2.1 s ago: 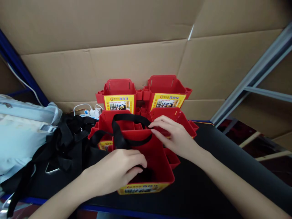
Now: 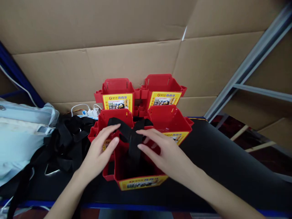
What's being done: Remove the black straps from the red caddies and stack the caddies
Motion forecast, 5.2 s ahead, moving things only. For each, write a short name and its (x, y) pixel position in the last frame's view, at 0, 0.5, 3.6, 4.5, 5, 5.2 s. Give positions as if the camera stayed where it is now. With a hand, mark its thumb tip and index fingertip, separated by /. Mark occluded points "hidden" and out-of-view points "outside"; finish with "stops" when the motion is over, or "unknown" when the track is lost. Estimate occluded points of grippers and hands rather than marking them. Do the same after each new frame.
red caddy with yellow label: (139, 163) (139, 163) (208, 118) (204, 116) stops
black strap: (134, 139) (139, 144) (205, 103) stops
left hand: (117, 141)/(118, 128) (137, 156)/(139, 157) unknown
right hand: (141, 145)/(136, 133) (149, 152)/(144, 151) (207, 109)/(210, 104) unknown

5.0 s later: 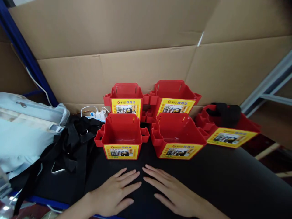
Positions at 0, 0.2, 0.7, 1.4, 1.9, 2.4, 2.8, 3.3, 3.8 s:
left hand: (131, 201)/(143, 182) (138, 192)/(147, 169) (133, 179)/(143, 175) (133, 179)/(144, 177) (109, 173)/(117, 169) (78, 161)/(66, 151) (76, 164)/(61, 155) (93, 155)/(90, 142) (90, 157)/(86, 144)
right hand: (159, 191)/(145, 176) (146, 179)/(140, 160) (146, 178)/(139, 161) (146, 176)/(139, 162) (145, 176)/(138, 164) stops

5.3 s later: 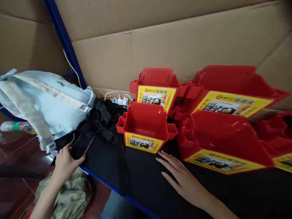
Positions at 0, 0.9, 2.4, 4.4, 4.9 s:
smartphone: (82, 146) (92, 153) (84, 141) stops
left hand: (83, 154)/(71, 142) (99, 166)/(80, 144) (126, 141)/(129, 126) unknown
right hand: (162, 172)/(156, 159) (119, 158)/(119, 137) (237, 165)/(231, 155) unknown

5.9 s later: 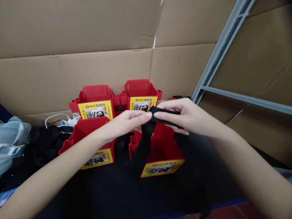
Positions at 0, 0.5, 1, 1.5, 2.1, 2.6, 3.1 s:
black strap: (153, 119) (154, 96) (158, 107) (158, 118) (161, 125) (153, 112) (150, 111)
left hand: (150, 112)/(151, 122) (140, 83)/(143, 81) (153, 94)/(163, 86) (150, 112)/(154, 103) (132, 109)/(133, 107) (145, 105)/(146, 103) (142, 101)/(141, 100)
right hand: (158, 115)/(157, 119) (182, 114)/(178, 116) (164, 118)/(164, 123) (161, 116)/(161, 119) (193, 139)/(186, 133) (168, 130)/(162, 123) (166, 136)/(160, 132)

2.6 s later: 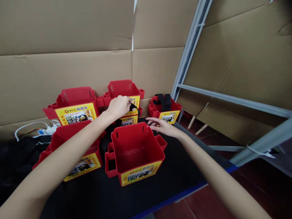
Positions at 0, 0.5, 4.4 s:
black strap: (136, 111) (134, 110) (147, 131)
left hand: (128, 104)/(130, 103) (125, 100)/(124, 100) (146, 130)/(147, 131)
right hand: (151, 127)/(146, 120) (149, 132)/(145, 129) unknown

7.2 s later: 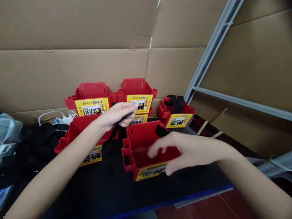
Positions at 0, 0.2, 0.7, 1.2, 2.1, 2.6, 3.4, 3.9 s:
black strap: (125, 120) (137, 116) (154, 155) (155, 166) (150, 157) (138, 161) (145, 153) (140, 146)
left hand: (142, 107)/(135, 115) (137, 89)/(137, 100) (126, 120)/(136, 119) (123, 127)/(137, 130) (126, 125)/(128, 127) (123, 124)/(131, 123) (114, 113)/(113, 114) (111, 107)/(110, 108)
right hand: (159, 161)/(150, 152) (135, 127)/(137, 102) (147, 137)/(148, 148) (141, 138)/(142, 147) (139, 126)/(139, 123) (147, 126)/(138, 127) stops

